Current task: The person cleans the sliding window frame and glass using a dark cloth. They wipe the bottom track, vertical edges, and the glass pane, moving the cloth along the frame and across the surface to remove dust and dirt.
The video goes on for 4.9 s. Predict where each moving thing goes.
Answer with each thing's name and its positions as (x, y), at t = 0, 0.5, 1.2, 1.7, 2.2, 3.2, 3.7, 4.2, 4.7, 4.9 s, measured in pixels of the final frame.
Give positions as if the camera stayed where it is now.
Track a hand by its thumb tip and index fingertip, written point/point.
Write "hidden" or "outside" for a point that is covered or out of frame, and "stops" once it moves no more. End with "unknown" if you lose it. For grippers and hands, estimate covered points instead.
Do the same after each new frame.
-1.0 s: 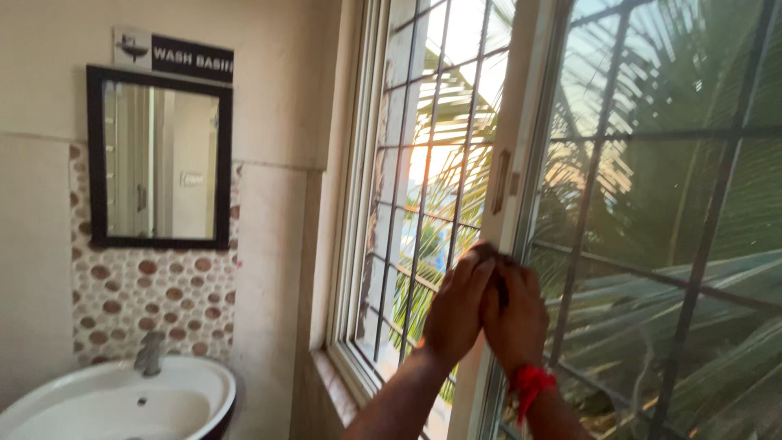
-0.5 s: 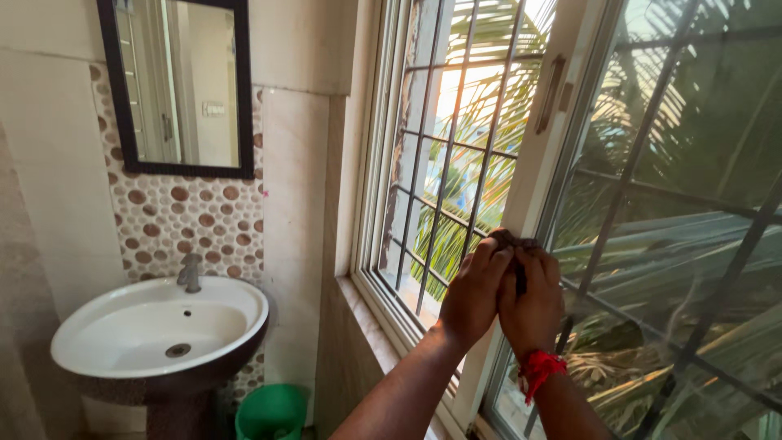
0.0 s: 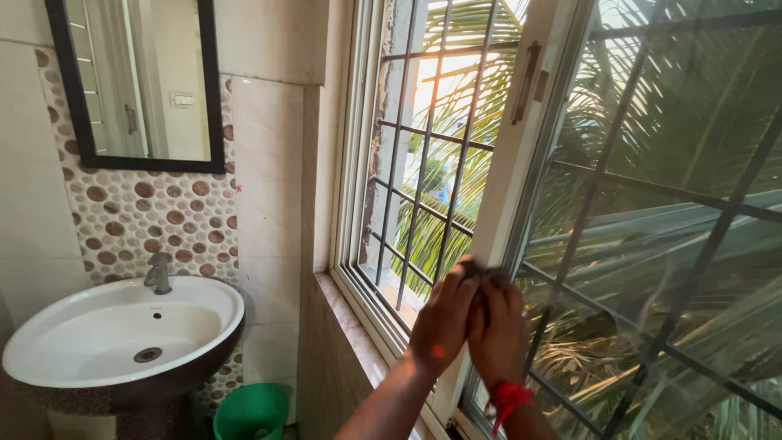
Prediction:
dark cleaning cloth: (481, 274) (489, 270) (473, 324) (464, 353) (456, 397) (487, 358) (497, 308) (509, 282) (490, 342) (482, 376)
left hand: (476, 302)/(479, 279) (480, 302)/(488, 276) (461, 350)/(463, 333) (451, 369)/(455, 355) (439, 414)/(445, 397) (488, 383)/(494, 360) (498, 330)/(506, 308) (504, 306)/(517, 279) (487, 370)/(497, 343) (481, 405)/(490, 379)
right hand: (480, 302)/(485, 280) (487, 301)/(495, 276) (472, 357)/(475, 335) (460, 379)/(462, 362) (449, 418)/(447, 408) (475, 404)/(474, 372) (482, 365)/(487, 328) (489, 338)/(501, 299) (477, 398)/(487, 361) (473, 426)/(478, 394)

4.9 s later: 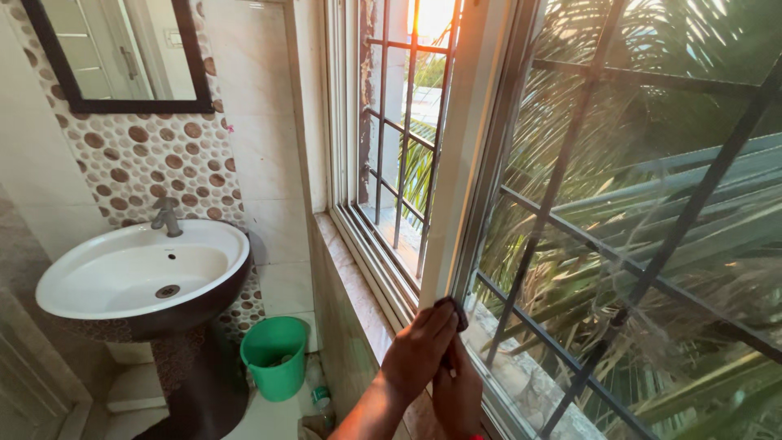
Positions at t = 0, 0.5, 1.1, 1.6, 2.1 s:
dark cleaning cloth: (452, 313) (461, 264) (470, 261) (470, 235) (484, 201)
left hand: (445, 341)/(455, 317) (457, 291)/(468, 267) (464, 283)/(474, 258) (465, 257)/(473, 234) (479, 225)/(486, 201)
right hand: (442, 359)/(451, 330) (456, 312)/(453, 284) (465, 300)/(468, 274) (451, 287)/(468, 250) (459, 261)/(481, 221)

